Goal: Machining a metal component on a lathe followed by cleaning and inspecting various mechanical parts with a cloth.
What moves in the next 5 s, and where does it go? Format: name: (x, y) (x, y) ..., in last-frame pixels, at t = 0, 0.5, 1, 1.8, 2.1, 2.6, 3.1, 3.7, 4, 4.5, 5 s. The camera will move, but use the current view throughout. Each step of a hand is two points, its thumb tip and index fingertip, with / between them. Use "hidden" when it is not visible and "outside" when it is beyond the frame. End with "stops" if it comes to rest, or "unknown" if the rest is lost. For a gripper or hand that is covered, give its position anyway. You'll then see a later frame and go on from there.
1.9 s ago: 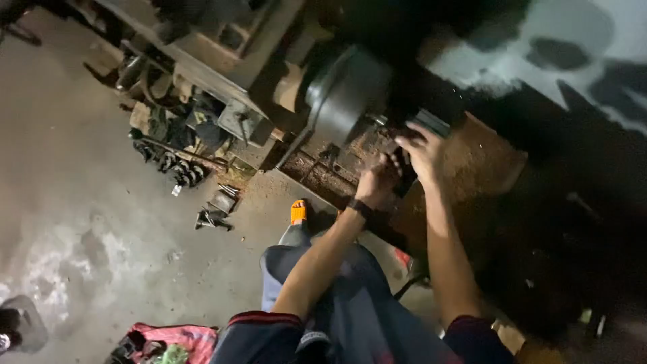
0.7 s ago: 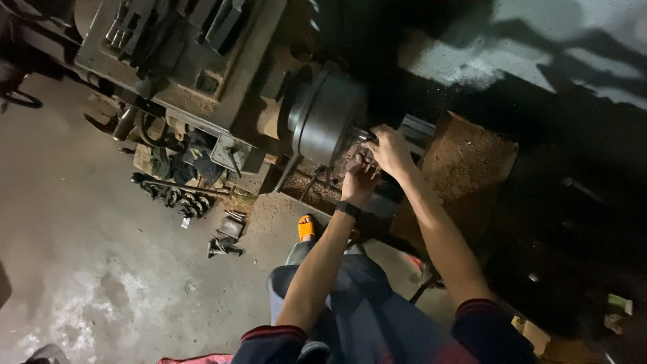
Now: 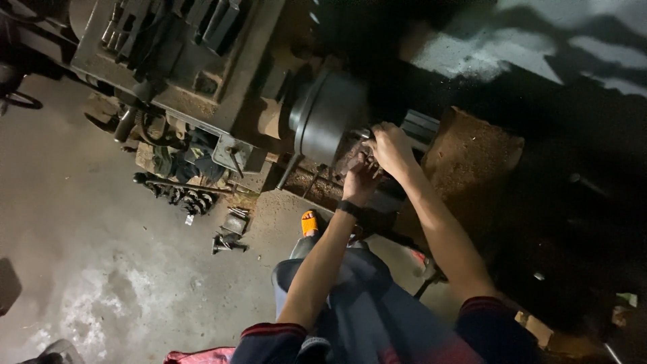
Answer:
worn strip of emery cloth: (364, 150) (370, 154) (386, 147) (376, 143) (371, 143) (365, 150) (375, 148) (367, 150) (373, 140) (372, 140) (327, 216)
lathe switch lever: (238, 164) (238, 164) (238, 164) (238, 164) (238, 164) (238, 164) (238, 164) (238, 164) (238, 164) (227, 158) (222, 156)
left hand: (366, 161)/(369, 159) (368, 163)/(371, 164) (375, 154)/(380, 156) (369, 155)/(373, 153) (366, 155)/(370, 154) (365, 158)/(369, 159) (364, 156)/(368, 158) (366, 162)/(369, 161) (359, 179)/(366, 182) (235, 166)/(224, 148) (315, 228)/(314, 215)
right hand: (368, 144)/(374, 135) (373, 147)/(384, 141) (384, 139)/(389, 136) (367, 139)/(377, 130) (364, 139)/(374, 134) (367, 141)/(377, 135) (372, 141)/(381, 136) (364, 142)/(374, 133) (365, 143)/(373, 137) (368, 145)/(376, 140) (321, 221)/(327, 208)

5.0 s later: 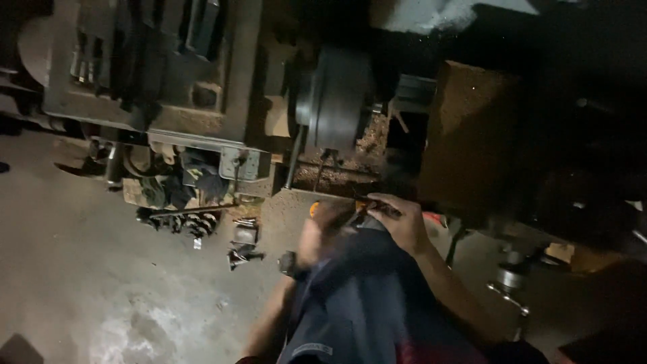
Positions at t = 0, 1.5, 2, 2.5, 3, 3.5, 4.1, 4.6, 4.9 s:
shiny steel cylindrical pin: (376, 107) (376, 107) (376, 107) (376, 107) (376, 107) (376, 107) (372, 107) (409, 155) (371, 191)
T-handle chuck key: (320, 174) (320, 166) (292, 216) (333, 152) (329, 140) (344, 31) (346, 88) (343, 94) hidden
left hand: (356, 219)/(352, 207) (321, 168)/(318, 175) (292, 216)/(301, 216) (336, 171)/(331, 167) (325, 156)/(323, 141) (315, 49)/(323, 4) (333, 114)/(309, 68) (361, 107)/(342, 83) (335, 219)/(324, 208)
right hand: (366, 211)/(368, 196) (452, 283)/(454, 285) (400, 230)/(402, 229) (403, 217)/(402, 210) (474, 107)/(463, 96) (462, 39)/(461, 30) (374, 110)/(377, 110) (407, 164)/(401, 149) (372, 201)/(364, 177)

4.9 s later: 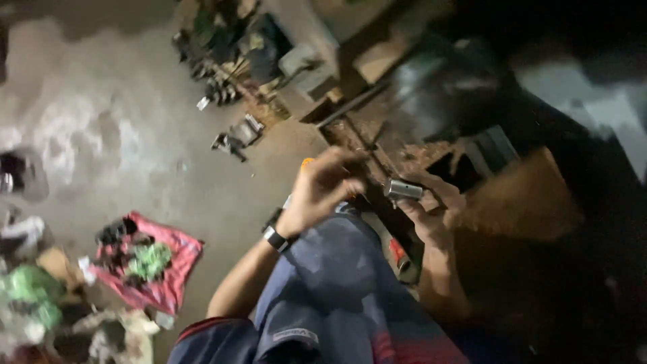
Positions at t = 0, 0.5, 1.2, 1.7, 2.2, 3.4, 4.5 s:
shiny steel cylindrical pin: (404, 190) (224, 215) outside outside outside outside outside
left hand: (365, 185)/(364, 168) (210, 230)/(200, 211) outside outside outside outside outside
right hand: (398, 199)/(410, 174) (239, 221)/(237, 200) outside outside outside outside outside

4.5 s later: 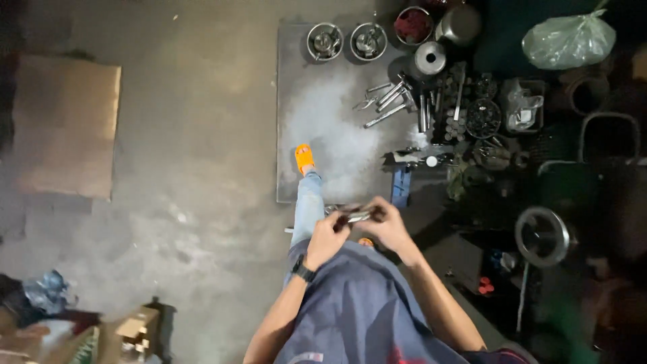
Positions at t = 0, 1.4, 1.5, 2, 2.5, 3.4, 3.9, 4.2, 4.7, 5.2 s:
shiny steel cylindrical pin: hidden outside outside outside outside outside (206, 159) (175, 312) outside outside
left hand: (348, 223)/(348, 221) outside outside outside outside outside (194, 154)/(210, 168) (169, 316)/(180, 329) outside outside
right hand: (355, 227)/(362, 209) outside outside outside outside outside (203, 155)/(218, 172) (174, 294)/(180, 308) outside outside

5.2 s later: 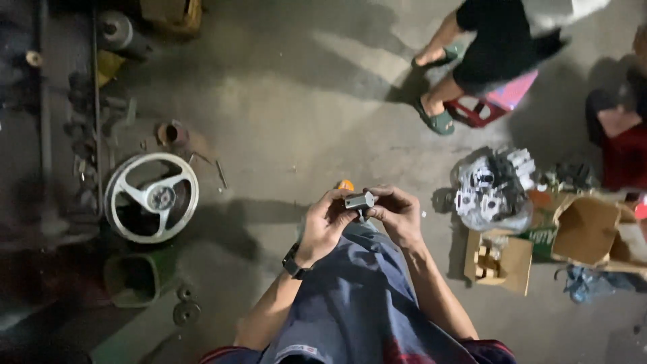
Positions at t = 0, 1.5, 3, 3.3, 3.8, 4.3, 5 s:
shiny steel cylindrical pin: (358, 201) outside outside outside outside outside hidden
left hand: (354, 209)/(353, 191) outside outside outside outside outside outside
right hand: (362, 211)/(369, 191) outside outside outside outside outside outside

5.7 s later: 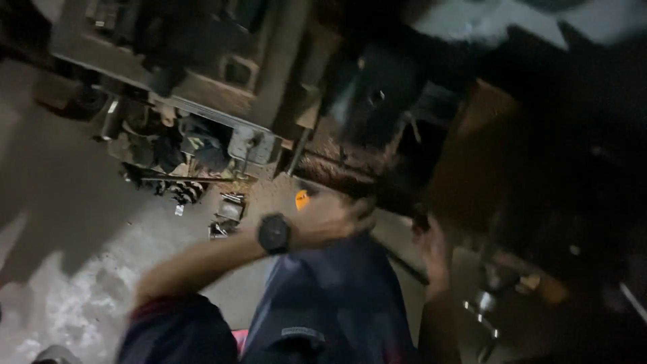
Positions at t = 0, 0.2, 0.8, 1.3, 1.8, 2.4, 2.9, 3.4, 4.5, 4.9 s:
T-handle chuck key: (372, 229) (331, 188) hidden hidden hidden hidden hidden hidden hidden hidden
long purplish strip of emery cloth: hidden outside outside outside outside outside (405, 106) (425, 157) (405, 128) (404, 131)
lathe switch lever: (247, 157) (247, 157) (247, 157) (247, 157) (247, 157) (247, 157) (250, 150) (270, 162) stops
left hand: (359, 224)/(370, 219) (332, 188)/(330, 178) (323, 160)/(318, 147) (255, 252)/(260, 255) (256, 219)/(261, 218) (243, 201)/(244, 195) (253, 155)/(251, 146) (425, 196)/(423, 192) (411, 135)/(423, 133) (410, 136)/(419, 134)
right hand: (435, 223)/(422, 224) (426, 225)/(424, 224) (373, 171)/(368, 163) outside outside outside (434, 128)/(442, 118) (441, 150)/(446, 145) (407, 133)/(416, 118) (407, 135)/(417, 120)

